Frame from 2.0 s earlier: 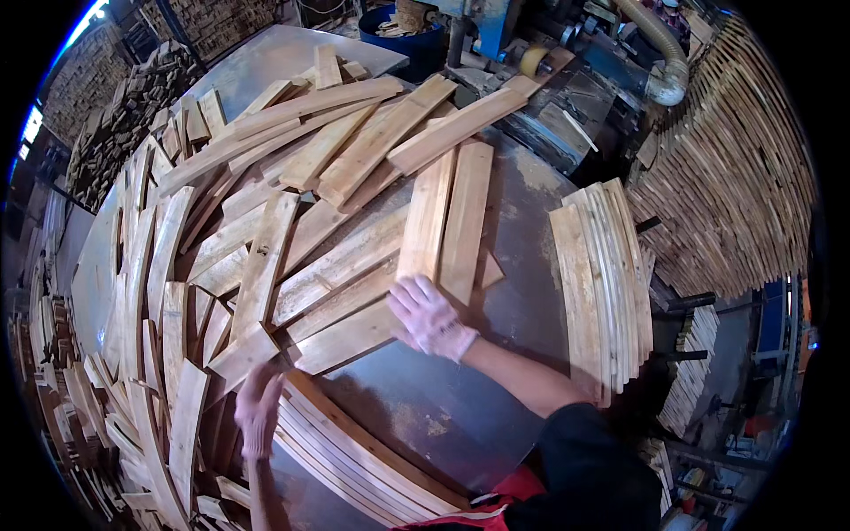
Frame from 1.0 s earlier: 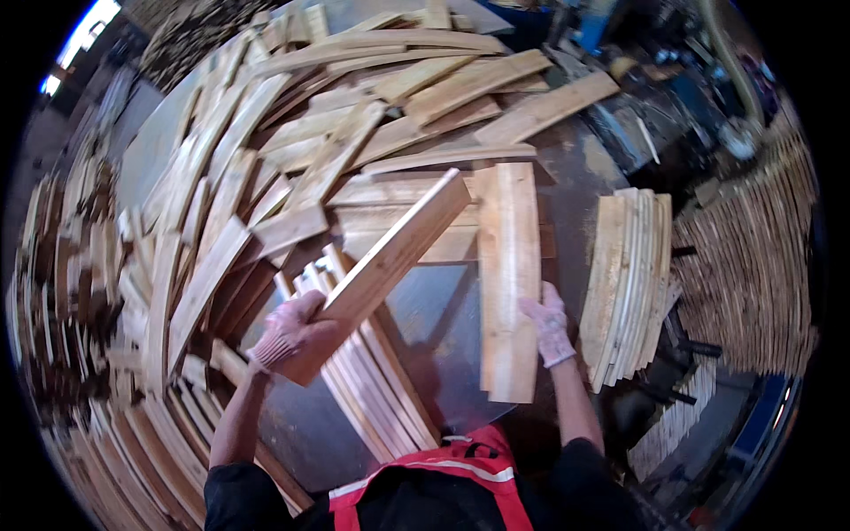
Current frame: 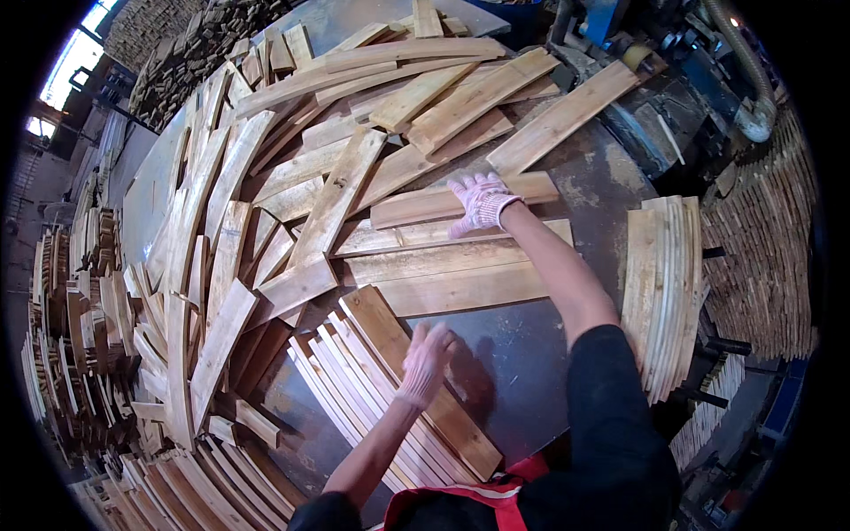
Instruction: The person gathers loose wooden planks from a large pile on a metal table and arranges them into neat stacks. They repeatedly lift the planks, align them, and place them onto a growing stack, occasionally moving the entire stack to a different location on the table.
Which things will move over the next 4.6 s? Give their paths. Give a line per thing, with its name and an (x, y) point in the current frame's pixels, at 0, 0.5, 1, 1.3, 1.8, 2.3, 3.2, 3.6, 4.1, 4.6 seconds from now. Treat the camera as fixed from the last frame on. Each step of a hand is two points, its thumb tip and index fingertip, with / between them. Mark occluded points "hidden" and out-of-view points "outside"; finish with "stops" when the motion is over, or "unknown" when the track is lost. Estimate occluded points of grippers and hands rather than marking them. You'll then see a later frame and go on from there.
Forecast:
large stack of aligned planks: (379, 398) (379, 398) (379, 398) (379, 398) (379, 398) (396, 406) (384, 408) (402, 403) (413, 391) (406, 401)
wooden plank: (462, 200) (515, 307) (520, 341) (497, 352) (438, 392) (436, 385) (436, 385) (436, 385) hidden hidden
pale wooden plank: (445, 235) (452, 299) (466, 346) (439, 371) (323, 480) (348, 455) hidden hidden hidden hidden
wide wooden plank: (458, 285) (452, 340) (443, 366) (415, 365) (302, 465) (342, 442) hidden hidden hidden hidden
wooden plank: (563, 119) (563, 119) (563, 119) (563, 119) (563, 119) (563, 119) (532, 164) (471, 380) (456, 381) hidden
left hand: (438, 325)/(438, 320) (423, 324)/(427, 320) (460, 370)/(456, 355) (435, 371)/(432, 351) (340, 481)/(327, 469) (334, 433)/(336, 429) (312, 434)/(342, 434) (334, 421)/(342, 421) (341, 434)/(340, 425) (348, 412)/(313, 404)
right hand: (458, 235)/(456, 179) (508, 336)/(515, 313) (526, 330)/(518, 334) (504, 349)/(496, 347) (443, 413)/(456, 379) (478, 292)/(505, 251) (537, 170)/(534, 171) (490, 413)/(501, 378) (479, 384)/(483, 352) (480, 314)/(491, 279)

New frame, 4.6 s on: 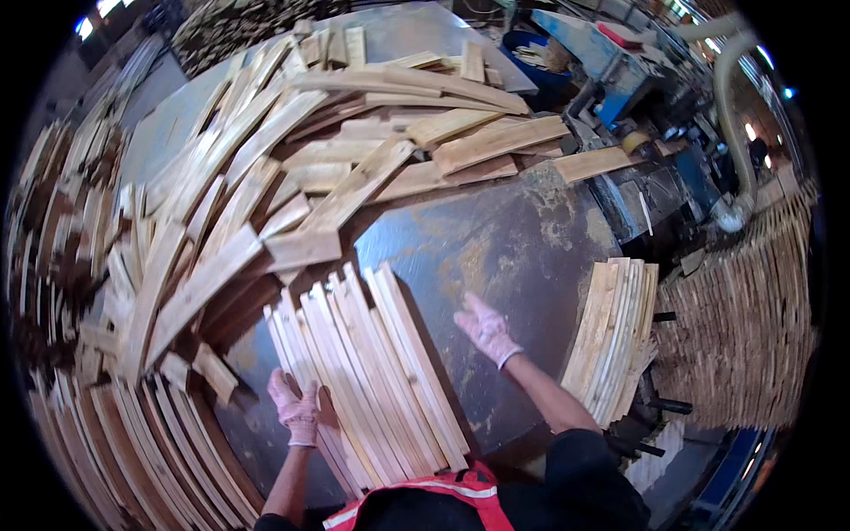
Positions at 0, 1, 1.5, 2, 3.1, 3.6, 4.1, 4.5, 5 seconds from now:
wooden plank with dark knot: (356, 189) (372, 176) (464, 309) (524, 319) (460, 312) (424, 319) (366, 246) hidden hidden
brownish wooden plank: (300, 250) (280, 241) (181, 320) (304, 435) (288, 403) (288, 403) hidden hidden hidden
pair of wooden planks: (498, 143) (498, 143) (498, 143) (498, 143) (498, 143) (509, 250) (544, 220) (544, 220) (509, 231)
wooden plank: hidden hidden (625, 187) (625, 187) (625, 187) (625, 187) (531, 189) (546, 247) (516, 281)
left hand: (313, 381)/(279, 366) (296, 264)/(311, 200) (90, 242)/(134, 187) (283, 345)/(284, 346) (424, 414)/(411, 364) (414, 396)/(442, 370) (346, 322)/(357, 306) (373, 147)/(372, 138) (498, 265)/(489, 268)
right hand: (456, 319)/(470, 293) (436, 293)/(448, 270) (477, 329)/(442, 311) (508, 395)/(511, 358) (448, 370)/(487, 348) (495, 269)/(520, 249) (467, 245)/(474, 202) (479, 320)/(483, 282) (554, 196)/(553, 193)

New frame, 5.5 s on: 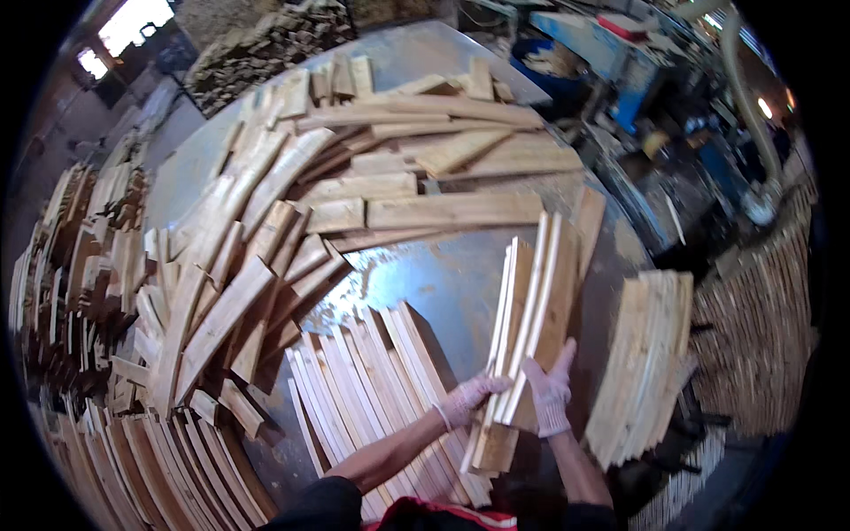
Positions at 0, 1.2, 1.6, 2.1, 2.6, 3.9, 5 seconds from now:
large stack of aligned planks: (372, 398) (403, 412) (394, 417) (394, 419) (399, 422) (318, 371) (416, 442)
pair of wooden planks: (498, 352) (452, 407) hidden hidden hidden hidden hidden
tan wooden plank: (584, 246) (584, 246) (573, 270) (468, 362) (461, 336) (435, 437) (492, 458)
wooden plank: (527, 319) (466, 384) hidden hidden hidden hidden hidden
knotty wooden plank: (551, 319) (473, 398) hidden hidden hidden hidden hidden
left hand: (508, 378)/(512, 371) (330, 463)/(329, 456) (322, 468)/(323, 467) (292, 425)/(299, 420) (292, 425)/(302, 421) (220, 469)/(238, 444) (314, 467)/(313, 449)
right hand: (526, 360)/(566, 341) (481, 437)/(496, 407) (526, 315)/(566, 294) (503, 387)/(508, 363) (505, 346)/(510, 337) (461, 390)/(451, 323) (505, 429)/(504, 410)

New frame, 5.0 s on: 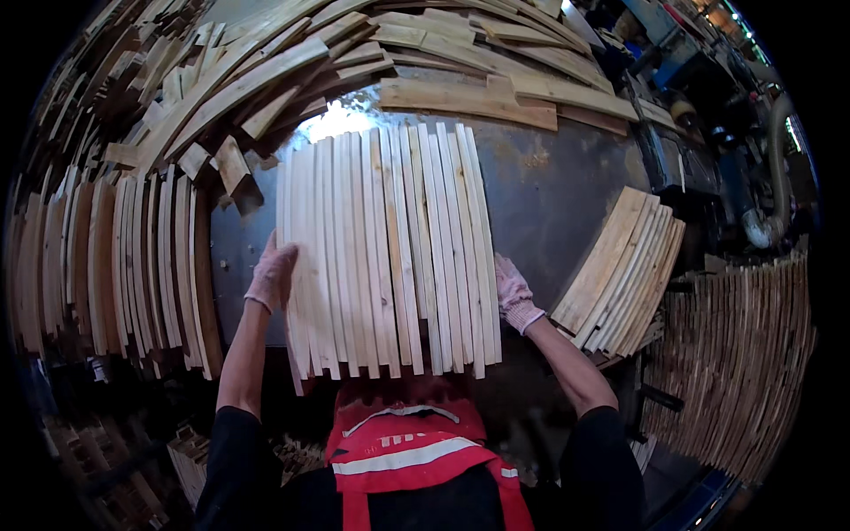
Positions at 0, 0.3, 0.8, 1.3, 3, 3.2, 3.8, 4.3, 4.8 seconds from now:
large stack of aligned planks: (392, 252) (389, 253) (391, 248) (378, 245) (378, 245) (378, 245) (398, 236) stops
small bundle of planks: (594, 259) (594, 259) (594, 259) (512, 202) (276, 265) (276, 264) (299, 246) hidden hidden
wooden plank: hidden hidden hidden hidden hidden hidden (506, 189) (483, 222) (483, 222)
tan wooden plank: hidden hidden hidden hidden hidden (540, 137) (540, 137) (540, 137) (522, 187)
left hand: (279, 239)/(285, 228) (314, 220)/(295, 204) (412, 155)/(410, 133) (272, 153)/(254, 139) (277, 374)/(270, 346) (274, 373)/(272, 348) (309, 334)/(307, 311) (300, 234)/(285, 225) (282, 273)/(291, 278)
right hand: (486, 267)/(488, 254) (490, 283)/(485, 271) (539, 269)/(550, 249) (498, 212)/(498, 201) (260, 333)/(300, 283) (259, 309)/(304, 277) (505, 287)/(526, 239) (535, 226)/(569, 208) (504, 240)/(509, 218)

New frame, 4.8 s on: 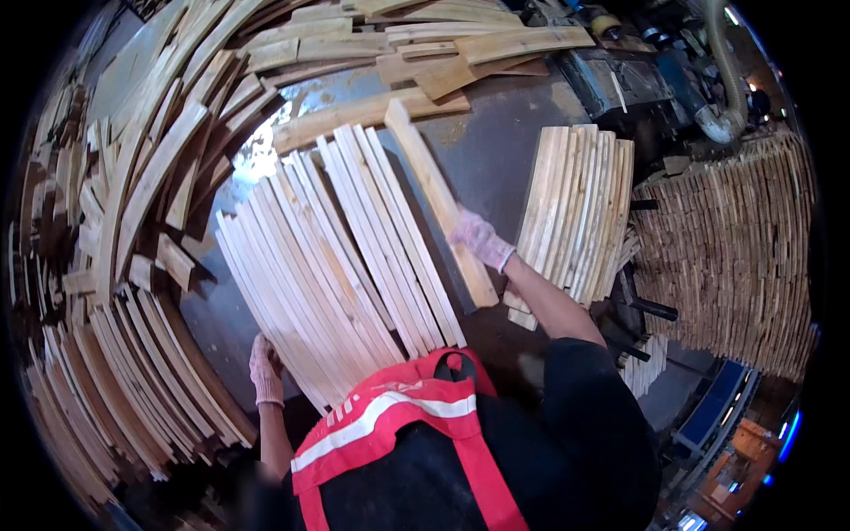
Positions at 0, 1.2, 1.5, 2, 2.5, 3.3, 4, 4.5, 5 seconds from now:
large stack of aligned planks: (339, 265) (379, 329) (376, 389) (436, 501) (449, 501) hidden hidden hidden hidden
knotty wooden plank: hidden hidden hidden hidden hidden (316, 126) (316, 126) (330, 150) (337, 192)
knotty wooden plank: hidden hidden hidden hidden hidden hidden (411, 150) (440, 148) (443, 134)
left hand: (261, 336)/(270, 335) (344, 387)/(347, 375) (390, 447)/(383, 437) (500, 496)/(486, 485) (503, 490)/(494, 476) (369, 458)/(371, 447) (283, 228)/(253, 203) (303, 205)/(284, 179) (285, 255)/(272, 207)
right hand: (446, 237)/(445, 208) (388, 253)/(386, 258) (357, 315)/(361, 315) (390, 500)/(386, 498) (431, 499)/(415, 500) (321, 235)/(309, 201) (377, 294)/(363, 272) (431, 175)/(480, 150) (372, 214)/(351, 173)

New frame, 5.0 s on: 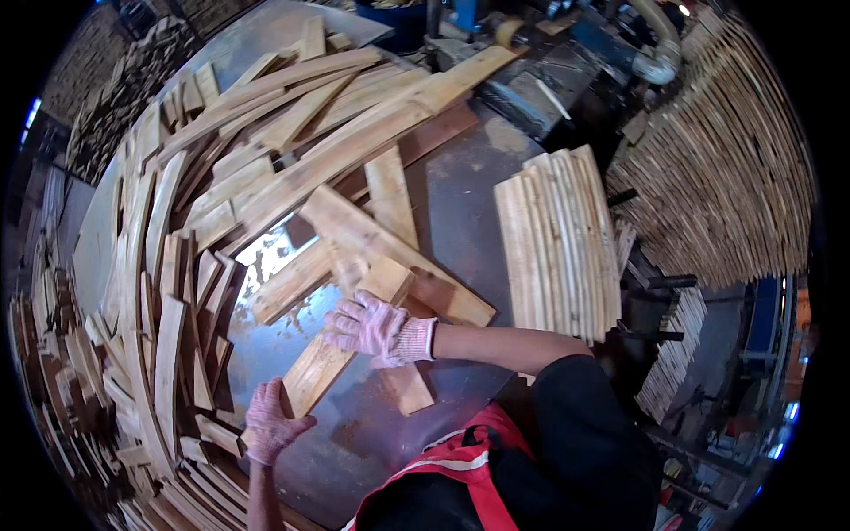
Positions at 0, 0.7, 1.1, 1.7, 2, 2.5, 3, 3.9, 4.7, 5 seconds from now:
knotty wooden plank: (329, 356) (426, 294) (344, 290) (156, 132) (156, 132) (156, 132) (156, 132) hidden hidden hidden
knotty wooden plank: (398, 259) (398, 259) (401, 266) (396, 243) (444, 182) (447, 242) (409, 270) (328, 395) (318, 413) (325, 407)
pale wooden plank: hidden (312, 200) (312, 200) (312, 200) (320, 202) (303, 271) (358, 332) (307, 410) (295, 429) (300, 425)
pinkish wooden plank: (388, 352) (388, 352) (388, 352) (388, 352) (388, 352) (388, 352) (388, 352) (253, 442) (245, 445) (271, 453)
tan wooden plank: (392, 206) (392, 206) (392, 206) (392, 206) (392, 206) (392, 206) (371, 255) (309, 408) (298, 425) (307, 419)
tan wooden plank: hidden hidden (398, 158) (398, 158) (398, 158) (392, 222) (390, 281) (311, 406) (302, 421) (314, 416)
pale wooden plank: hidden hidden hidden hidden hidden hidden (323, 164) (323, 164) (348, 246) (349, 309)
brownish wooden plank: (299, 279) (299, 279) (299, 279) (299, 279) (299, 279) (299, 279) (299, 279) (299, 279) (299, 279) (327, 321)
left hand: (311, 419)/(281, 383) (414, 380)/(397, 347) (355, 380)/(328, 350) (255, 247)/(241, 195) (282, 251)/(269, 209) (328, 349)/(289, 334) (375, 344)/(376, 342) (349, 410)/(296, 423) (329, 428)/(286, 441) (323, 421)/(281, 435)
right hand: (368, 360)/(333, 332) (450, 276)/(437, 257) (431, 306)/(424, 254) (418, 291)/(439, 254) (444, 171)/(454, 183) (448, 238)/(451, 237) (415, 266)/(420, 267) (350, 386)/(358, 376) (332, 274)/(321, 240) (332, 330)/(302, 294)

